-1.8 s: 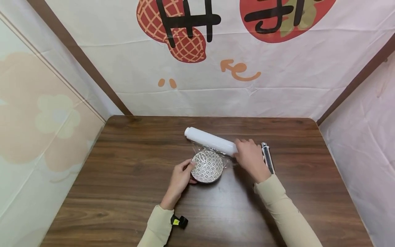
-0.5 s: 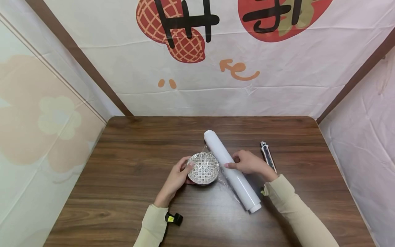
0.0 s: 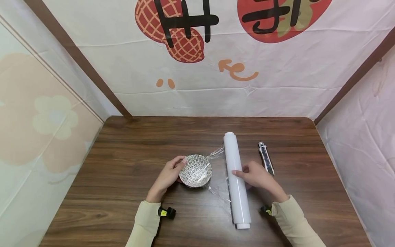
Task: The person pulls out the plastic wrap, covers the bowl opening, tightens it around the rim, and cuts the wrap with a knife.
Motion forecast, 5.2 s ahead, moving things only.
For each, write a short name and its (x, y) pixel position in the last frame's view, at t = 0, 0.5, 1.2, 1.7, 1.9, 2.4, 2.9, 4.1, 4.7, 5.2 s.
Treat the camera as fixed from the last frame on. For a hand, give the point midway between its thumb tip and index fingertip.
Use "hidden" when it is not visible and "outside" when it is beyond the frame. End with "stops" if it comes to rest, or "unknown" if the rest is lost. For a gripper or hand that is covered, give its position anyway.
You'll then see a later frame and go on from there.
small patterned bowl: (195, 171) (194, 172) (177, 173) (184, 179) stops
silver and black utility knife: (266, 158) (266, 158) (266, 158) (266, 158) (266, 158) (266, 158) (266, 158) (243, 155) (242, 151) (241, 149)
left hand: (180, 160) (180, 161) (164, 160) (181, 141) (202, 139) (221, 139) (218, 143) (220, 140) stops
right hand: (228, 173) (235, 171) (230, 172) (231, 170) (231, 169) (231, 168) (259, 161) (235, 158) (234, 153) (232, 151)

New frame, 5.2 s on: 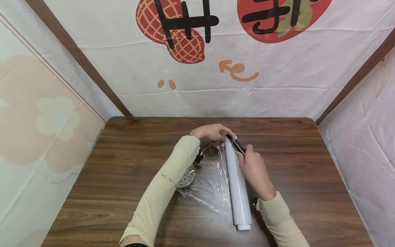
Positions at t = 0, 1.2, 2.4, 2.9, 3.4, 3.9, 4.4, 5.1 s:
silver and black utility knife: (241, 150) (235, 155) (242, 179) (242, 204) (244, 200) (248, 201) (248, 210) (254, 227)
left hand: (221, 139) (222, 139) (222, 139) (221, 139) (226, 142) (228, 150) stops
right hand: (232, 151) (225, 158) (233, 184) (235, 213) (236, 208) (239, 210) (242, 221) (246, 234)

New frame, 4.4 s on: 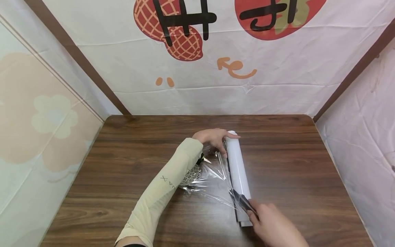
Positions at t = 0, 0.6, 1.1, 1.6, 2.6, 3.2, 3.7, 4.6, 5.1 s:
small patterned bowl: (190, 173) (190, 173) (190, 173) (190, 173) (190, 173) (183, 172) (193, 168) (214, 168) (216, 168)
white roll of plastic wrap: (239, 176) (239, 176) (240, 175) (243, 176) (259, 175) stops
silver and black utility knife: (247, 206) (253, 223) (273, 216) (295, 207) (276, 164) (278, 163) stops
left hand: (226, 147) (225, 146) (225, 145) (233, 141) (184, 144) (172, 157) (174, 158) (197, 166) (198, 166)
right hand: (240, 217) (245, 230) unknown

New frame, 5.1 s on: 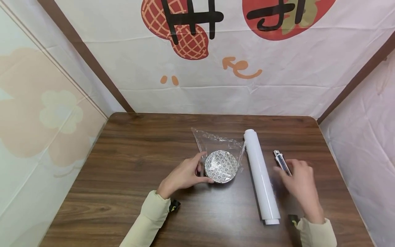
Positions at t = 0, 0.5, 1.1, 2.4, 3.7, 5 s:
small patterned bowl: (221, 167) (221, 166) (220, 165) (224, 159) stops
left hand: (201, 165) (204, 163) (206, 162) (205, 158) (202, 155) (201, 157)

